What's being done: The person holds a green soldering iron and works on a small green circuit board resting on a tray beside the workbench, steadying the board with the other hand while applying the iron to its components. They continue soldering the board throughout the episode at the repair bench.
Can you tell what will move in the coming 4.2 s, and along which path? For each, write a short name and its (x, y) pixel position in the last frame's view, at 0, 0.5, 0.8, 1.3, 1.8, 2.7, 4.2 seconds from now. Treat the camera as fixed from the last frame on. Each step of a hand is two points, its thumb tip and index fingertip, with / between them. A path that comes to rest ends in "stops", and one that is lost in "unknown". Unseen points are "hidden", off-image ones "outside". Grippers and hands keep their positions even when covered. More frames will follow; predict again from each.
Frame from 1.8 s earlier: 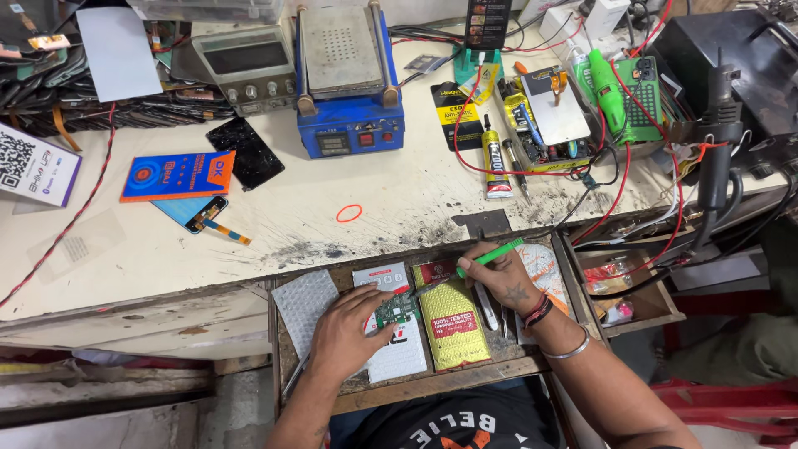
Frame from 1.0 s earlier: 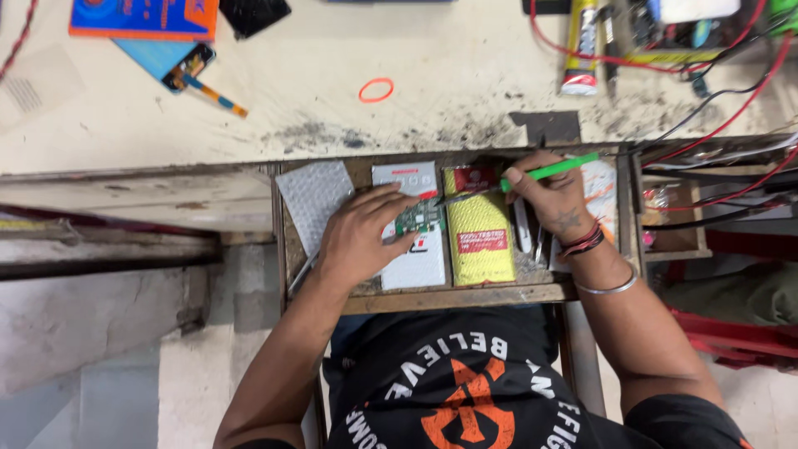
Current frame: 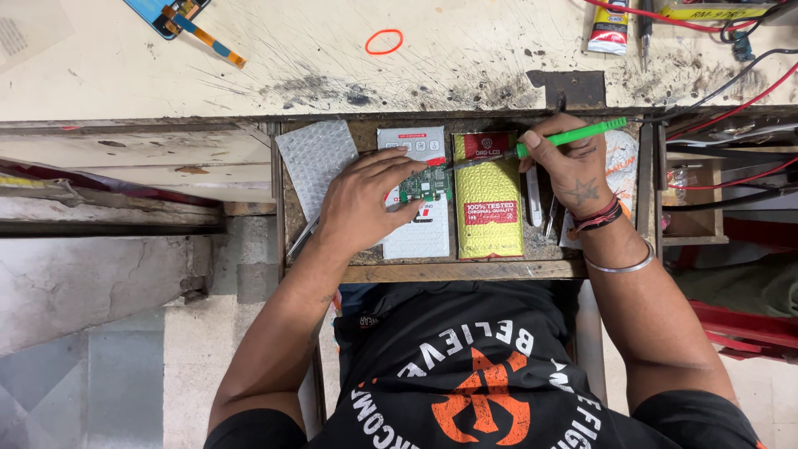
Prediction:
green soldering iron: (546, 143) (547, 149) (547, 147) (547, 143) (542, 144) (536, 135) (533, 132)
right hand: (528, 141)/(531, 148) (529, 144)/(531, 149) (530, 144)/(531, 150) (529, 143)/(531, 148) (521, 143)/(523, 148) (512, 139)/(511, 145) (512, 131)/(511, 139)

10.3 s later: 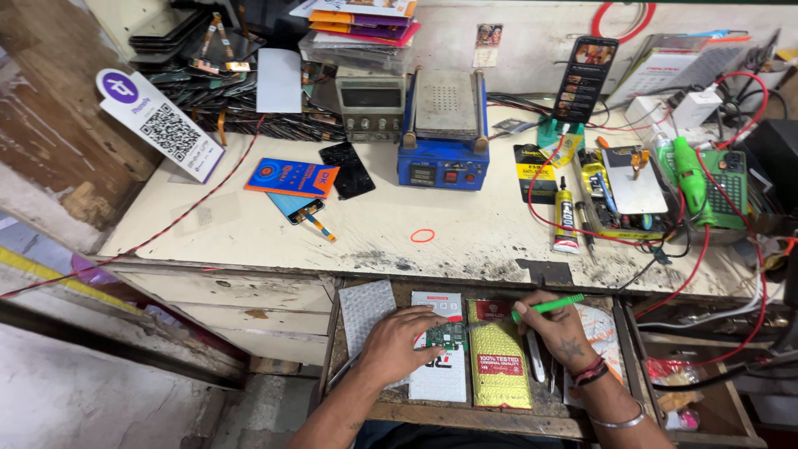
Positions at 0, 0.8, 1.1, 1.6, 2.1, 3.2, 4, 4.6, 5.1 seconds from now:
green soldering iron: (535, 311) (533, 315) (532, 318) (533, 318) (534, 315) (535, 323) (540, 329) stops
right hand: (517, 305)/(516, 312) (515, 310)/(515, 317) (516, 313)/(517, 320) (517, 315)/(518, 322) (517, 313)/(516, 319) (520, 320)/(522, 324) (525, 326)/(528, 330) stops

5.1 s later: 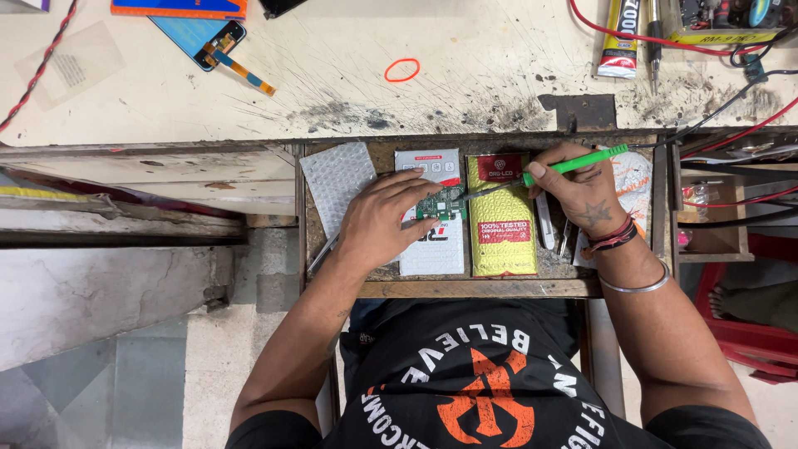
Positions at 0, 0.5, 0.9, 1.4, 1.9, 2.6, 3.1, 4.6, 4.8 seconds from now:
green soldering iron: (554, 171) (549, 162) (550, 154) (548, 153) (548, 150) (541, 154) stops
left hand: (434, 225)/(437, 185) (433, 220)/(436, 181) (435, 215)/(437, 175) (434, 209)/(437, 172) (434, 209)/(435, 172) (429, 210)/(428, 174) stops
right hand: (536, 169)/(536, 172) (530, 162)/(530, 166) (531, 153)/(529, 158) (525, 151)/(523, 157) (526, 145)/(524, 154) (518, 154)/(517, 160) stops

